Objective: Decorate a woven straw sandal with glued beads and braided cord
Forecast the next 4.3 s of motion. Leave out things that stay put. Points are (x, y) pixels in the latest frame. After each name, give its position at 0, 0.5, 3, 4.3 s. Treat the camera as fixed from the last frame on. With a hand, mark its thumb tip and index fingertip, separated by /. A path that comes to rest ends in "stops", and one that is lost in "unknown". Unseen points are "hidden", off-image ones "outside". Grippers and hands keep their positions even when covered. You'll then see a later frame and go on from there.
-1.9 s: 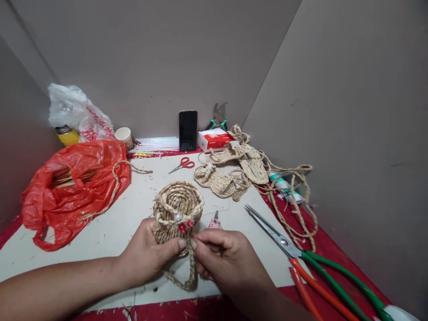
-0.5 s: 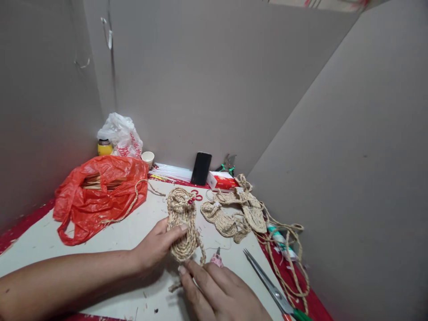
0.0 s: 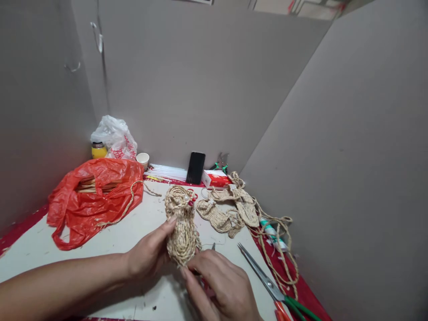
woven straw sandal with red beads and braided cord: (181, 226) (182, 225) (184, 221) (187, 243)
right hand: (192, 268)/(187, 278) (189, 263)/(187, 276) (184, 253)/(183, 264) (182, 277)/(190, 264)

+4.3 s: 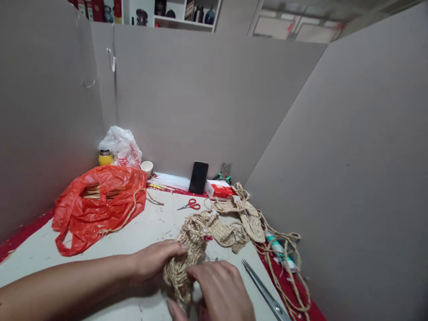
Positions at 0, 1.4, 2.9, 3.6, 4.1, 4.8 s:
woven straw sandal with red beads and braided cord: (187, 254) (163, 257) (150, 265) (149, 268) (155, 269) (161, 264)
left hand: (188, 248)/(189, 259) (161, 252)/(159, 253) (157, 252)/(153, 247) (157, 255)/(155, 250) (159, 251)/(156, 248) (144, 219)/(149, 234)
right hand: (180, 290)/(189, 277) (184, 255)/(178, 248) (167, 249)/(163, 253) (168, 252)/(166, 254) (171, 252)/(166, 252) (168, 250)/(167, 248)

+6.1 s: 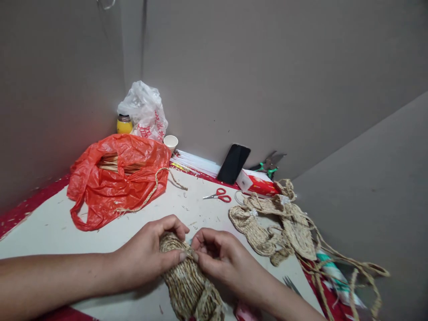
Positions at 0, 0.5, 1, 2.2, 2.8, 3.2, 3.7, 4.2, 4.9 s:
woven straw sandal with red beads and braided cord: (189, 284) (184, 289) (181, 289) (182, 287) (180, 295) (183, 295) (180, 293) (176, 296) (171, 298)
left hand: (183, 256)/(185, 244) (180, 259)/(185, 245) (176, 260)/(182, 252) (165, 266)/(187, 250) (189, 258)/(185, 254) (186, 260)/(185, 262) (190, 266)/(182, 254) (190, 277)/(184, 265) (180, 281)/(184, 271)
right hand: (193, 255)/(196, 259) (192, 258)/(193, 261) (190, 260)/(189, 264) (195, 260)/(193, 270) (194, 268)/(190, 270) (192, 269)/(187, 250) (192, 266)/(186, 260) (193, 272)/(191, 284) (194, 291)/(190, 306)

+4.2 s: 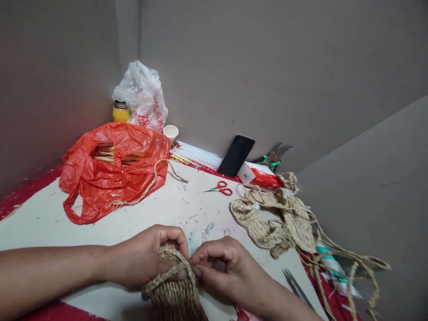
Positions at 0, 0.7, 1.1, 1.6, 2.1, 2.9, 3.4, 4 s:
woven straw sandal with red beads and braided cord: (175, 292) (170, 294) (170, 295) (170, 298) (171, 301) (172, 303) (169, 307) (171, 312)
left hand: (190, 273)/(183, 261) (180, 277)/(184, 266) (181, 270)/(185, 258) (186, 267)/(183, 258) (183, 273)/(183, 257) (187, 258)/(180, 259) (187, 260)/(180, 265) (192, 262)/(182, 263)
right hand: (193, 267)/(191, 280) (194, 286)/(189, 302) (190, 278)/(186, 265) (185, 282)/(189, 276) (192, 278)/(191, 289) (190, 281)/(193, 289) (194, 290)/(191, 301) (193, 292)/(194, 270)

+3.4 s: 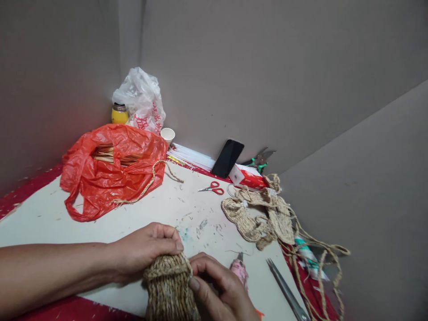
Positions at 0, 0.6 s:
right hand: (192, 276)/(189, 286) (191, 276)/(191, 259)

